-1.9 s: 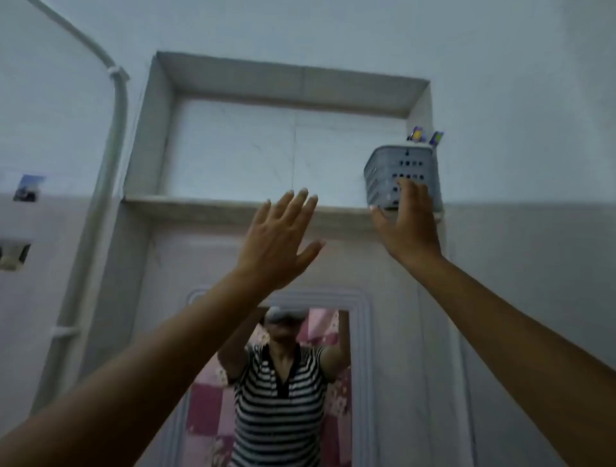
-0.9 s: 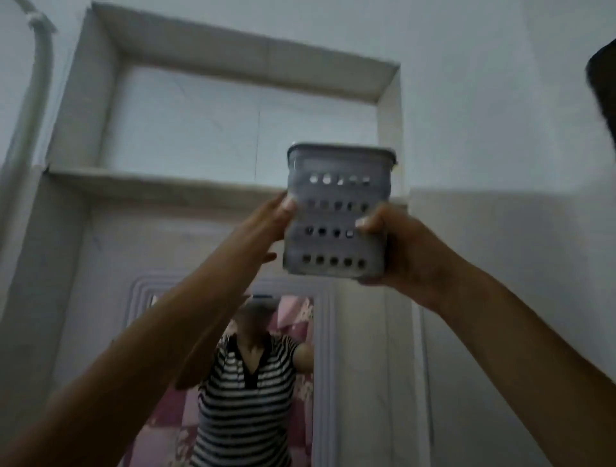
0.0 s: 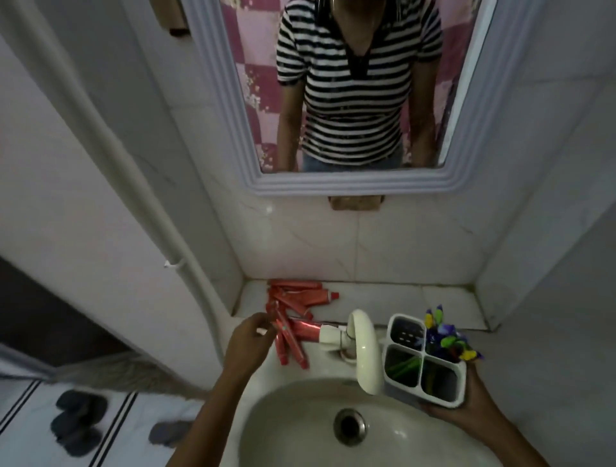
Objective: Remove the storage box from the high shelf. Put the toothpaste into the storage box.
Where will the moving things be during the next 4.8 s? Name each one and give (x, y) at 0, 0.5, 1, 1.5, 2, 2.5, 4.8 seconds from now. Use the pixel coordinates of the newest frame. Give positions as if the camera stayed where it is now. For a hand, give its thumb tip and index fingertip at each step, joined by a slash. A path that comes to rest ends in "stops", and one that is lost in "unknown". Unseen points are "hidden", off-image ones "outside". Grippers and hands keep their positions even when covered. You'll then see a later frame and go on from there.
gray perforated storage box: (425, 366) (417, 349) (420, 351) (415, 357) (413, 350) (419, 352) (419, 352)
red toothpaste tube: (312, 298) (324, 294) (377, 264) (402, 324) (399, 313) stops
red toothpaste tube: (304, 330) (304, 330) (304, 330) (304, 330) (304, 330) (315, 327) (388, 343)
red toothpaste tube: (280, 345) (280, 345) (280, 345) (280, 345) (280, 345) (280, 345) (296, 280)
left hand: (275, 327)/(277, 320) (316, 293)/(320, 283) (385, 276)/(400, 253) (422, 291)/(425, 295) (292, 298)/(299, 293) (320, 328)/(318, 315) (296, 276)/(287, 273)
right hand: (418, 410)/(431, 344) (418, 387)/(430, 336) (415, 394)/(429, 335) (419, 397)/(434, 336) (410, 394)/(424, 336) (418, 394)/(430, 339) (416, 386)/(434, 333)

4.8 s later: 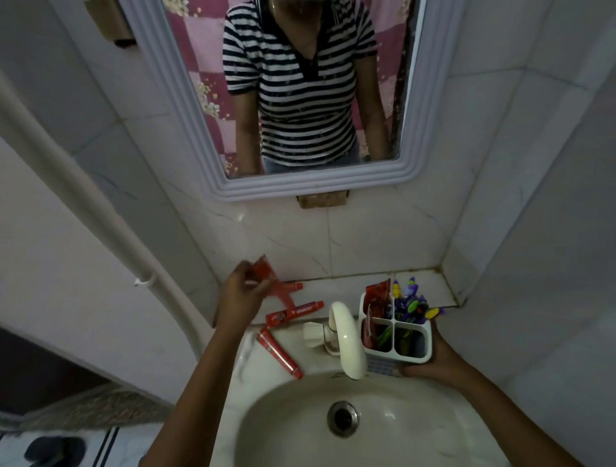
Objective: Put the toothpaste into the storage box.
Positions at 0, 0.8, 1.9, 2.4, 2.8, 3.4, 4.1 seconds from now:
red toothpaste tube: (273, 282) (385, 298) stops
red toothpaste tube: (295, 312) (295, 312) (383, 313) (378, 337) stops
red toothpaste tube: (279, 352) (279, 352) (279, 352) (279, 352) (278, 362) (355, 248) (439, 329)
red toothpaste tube: (290, 287) (290, 287) (290, 287) (290, 287) (290, 287) (290, 287) (258, 290)
left hand: (272, 278)/(263, 276) (320, 275)/(313, 274) (384, 294)/(386, 287) (282, 306)/(270, 315) (283, 349)/(267, 355) (348, 249)/(341, 230) (311, 277)/(312, 273)

